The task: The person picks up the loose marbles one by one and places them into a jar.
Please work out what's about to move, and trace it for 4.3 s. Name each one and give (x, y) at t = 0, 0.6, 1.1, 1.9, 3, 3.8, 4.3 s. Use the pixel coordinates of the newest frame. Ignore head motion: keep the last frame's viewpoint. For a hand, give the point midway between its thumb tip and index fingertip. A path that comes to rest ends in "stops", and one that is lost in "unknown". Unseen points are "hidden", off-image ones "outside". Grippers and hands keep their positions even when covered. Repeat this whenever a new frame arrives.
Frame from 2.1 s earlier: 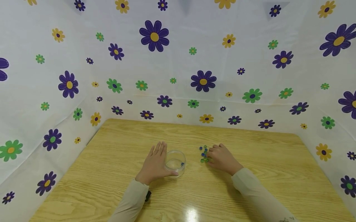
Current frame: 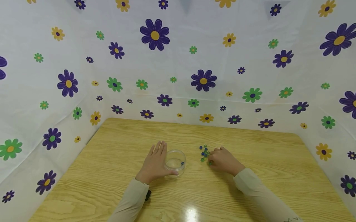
green glass marble: (211, 162) (212, 163) (211, 163) (209, 157) (193, 154) (184, 157) (180, 160)
right hand: (203, 161) (204, 161) (203, 161) (201, 154) (186, 150) (178, 154) (174, 156)

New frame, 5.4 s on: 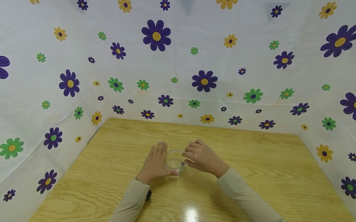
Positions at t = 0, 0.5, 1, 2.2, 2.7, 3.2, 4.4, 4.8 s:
right hand: (178, 155) (182, 154) (190, 152) (202, 154) (203, 154) (202, 155) (203, 156) (205, 157)

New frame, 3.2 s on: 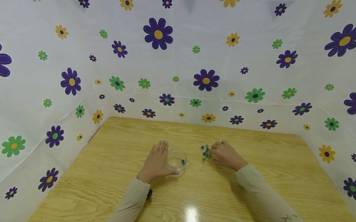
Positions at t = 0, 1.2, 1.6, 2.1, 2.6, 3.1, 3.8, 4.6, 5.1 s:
green glass marble: (210, 156) (214, 156) (215, 157) (219, 158) (220, 160) (219, 157) (218, 158) (211, 156) (201, 155)
right hand: (203, 154) (204, 155) (206, 156) (210, 157) (211, 158) (211, 155) (209, 155) (202, 152) (193, 152)

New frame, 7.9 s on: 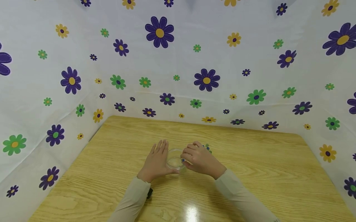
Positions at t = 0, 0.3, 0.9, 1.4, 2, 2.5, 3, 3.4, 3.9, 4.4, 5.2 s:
right hand: (177, 156) (181, 153) (190, 149) (197, 147) (200, 149) (202, 150) (203, 148) stops

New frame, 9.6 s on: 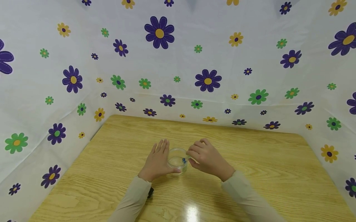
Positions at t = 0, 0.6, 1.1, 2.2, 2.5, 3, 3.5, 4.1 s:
right hand: (182, 153) (179, 156) (177, 156) (183, 153) (186, 151) (195, 150) (201, 151) (202, 152)

